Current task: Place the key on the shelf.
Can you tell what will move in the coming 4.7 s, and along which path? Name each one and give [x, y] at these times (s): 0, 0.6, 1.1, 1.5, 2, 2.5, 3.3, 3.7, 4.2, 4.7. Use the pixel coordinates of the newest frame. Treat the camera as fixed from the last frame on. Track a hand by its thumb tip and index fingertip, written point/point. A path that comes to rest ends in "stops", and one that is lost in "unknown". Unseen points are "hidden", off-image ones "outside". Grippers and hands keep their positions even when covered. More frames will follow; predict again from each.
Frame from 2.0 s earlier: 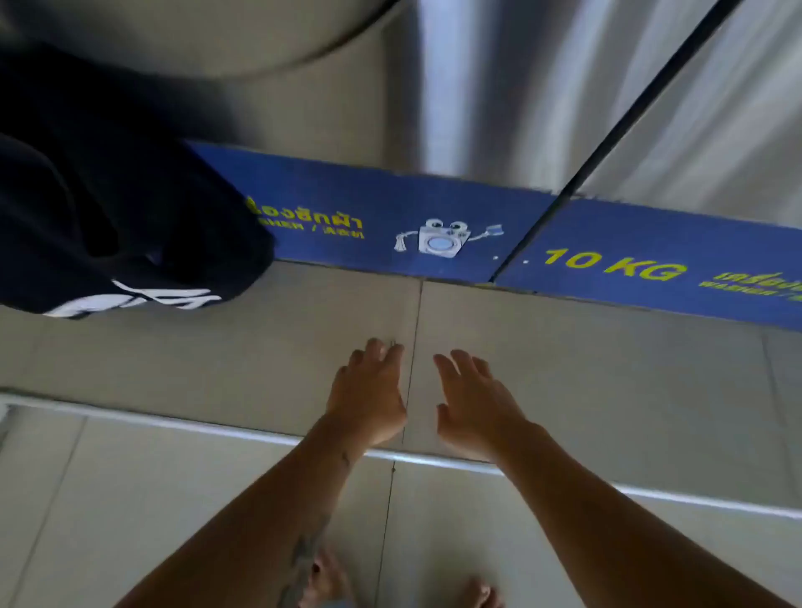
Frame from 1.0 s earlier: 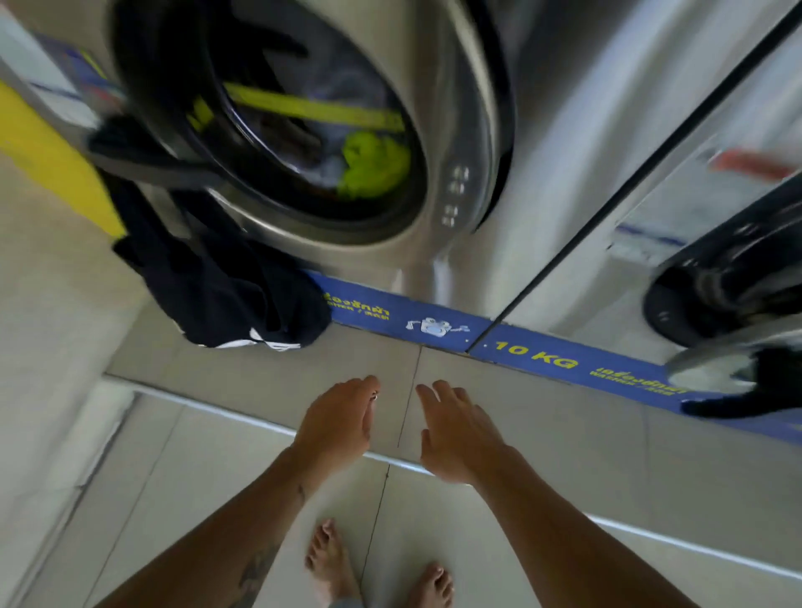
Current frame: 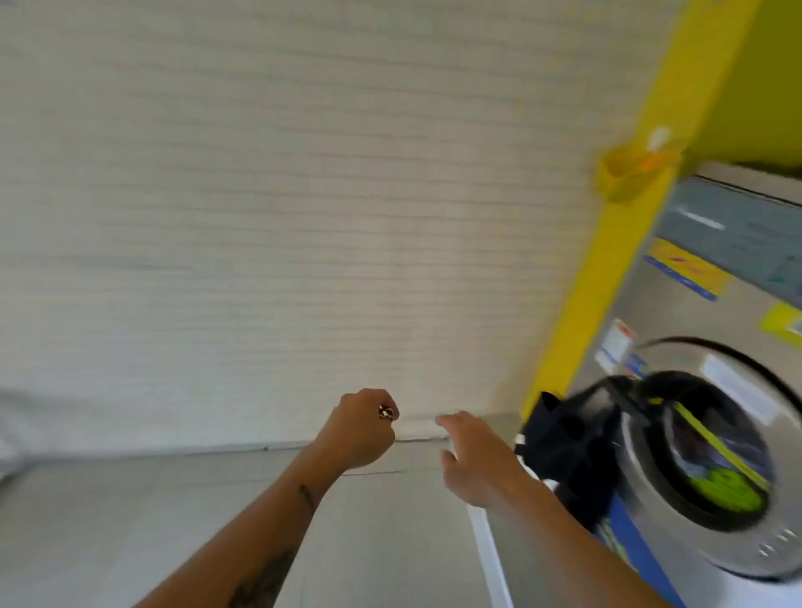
small metal keys on a ring: [386, 411] outside outside outside outside outside outside outside outside hidden
left hand: [379, 418]/[400, 413] outside outside outside outside outside outside outside outside outside
right hand: [443, 443]/[437, 411] outside outside outside outside outside outside outside outside outside

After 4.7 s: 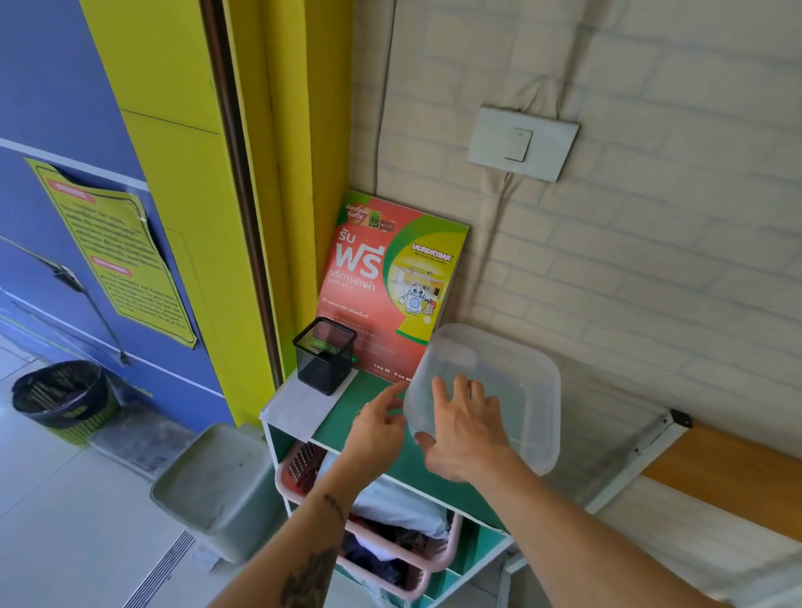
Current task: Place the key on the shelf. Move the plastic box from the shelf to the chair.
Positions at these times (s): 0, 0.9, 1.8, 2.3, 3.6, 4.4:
clear plastic box lid: [486, 391] [487, 388] [490, 385] [490, 391] [703, 496] outside
left hand: [394, 421]/[409, 385] [405, 422]/[412, 384] [404, 416]/[412, 384] [436, 377]/[427, 347] [703, 516]/[668, 452] outside
right hand: [417, 432]/[439, 383] [421, 421]/[438, 369] [429, 405]/[445, 383] [536, 397]/[565, 382] [778, 549]/outside outside

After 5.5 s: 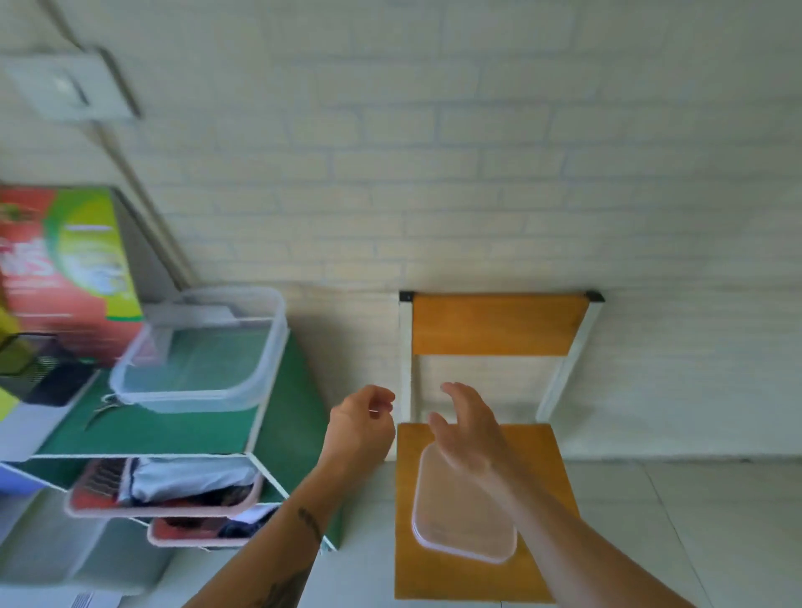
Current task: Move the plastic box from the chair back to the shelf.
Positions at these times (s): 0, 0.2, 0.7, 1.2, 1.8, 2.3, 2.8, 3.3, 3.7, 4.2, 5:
small metal keys on a ring: [105, 407] [105, 407] [105, 407] [105, 407] [121, 415] [120, 344] [191, 366] [190, 383] stops
left hand: [378, 411]/[398, 399] [325, 396]/[346, 382] [132, 378]/[155, 360] [95, 417]/[118, 381] [99, 421]/[116, 404] [102, 349]/[122, 342] [172, 364]/[198, 353] [149, 353]/[174, 343] [199, 351]/[228, 344] [405, 451]/[424, 422] [444, 507]/[437, 473]
right hand: [432, 410]/[443, 381] [378, 381]/[390, 347] [196, 376]/[216, 332] [162, 410]/[178, 395] [172, 401]/[173, 400] [180, 403]/[173, 392] [186, 403]/[180, 389] [166, 397]/[170, 372] [255, 387]/[269, 351] [460, 481]/[468, 449] [483, 523]/[497, 494]

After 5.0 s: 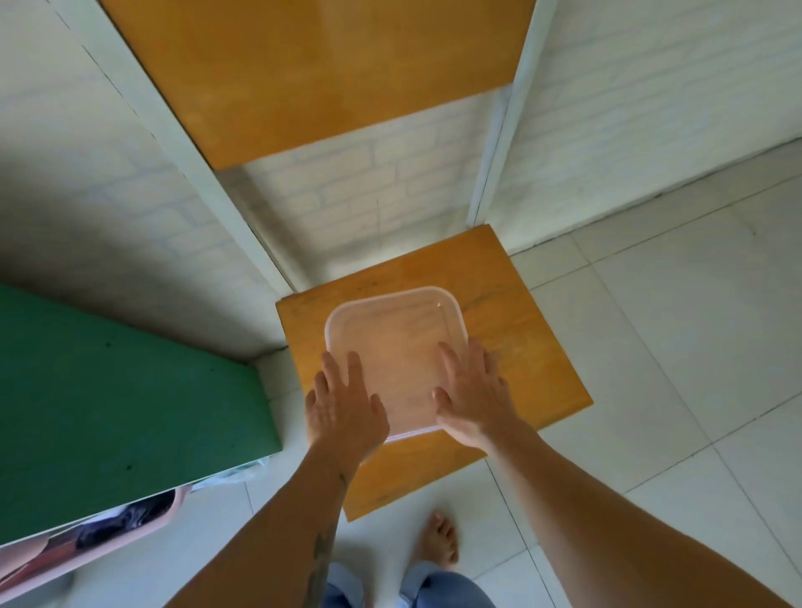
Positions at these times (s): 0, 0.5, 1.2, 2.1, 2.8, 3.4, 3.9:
clear plastic box lid: [397, 361] [402, 354] [164, 78] hidden outside outside outside
left hand: [376, 390]/[352, 349] [368, 376]/[346, 333] unknown
right hand: [435, 386]/[443, 341] [433, 369]/[453, 330] [286, 80]/outside unknown

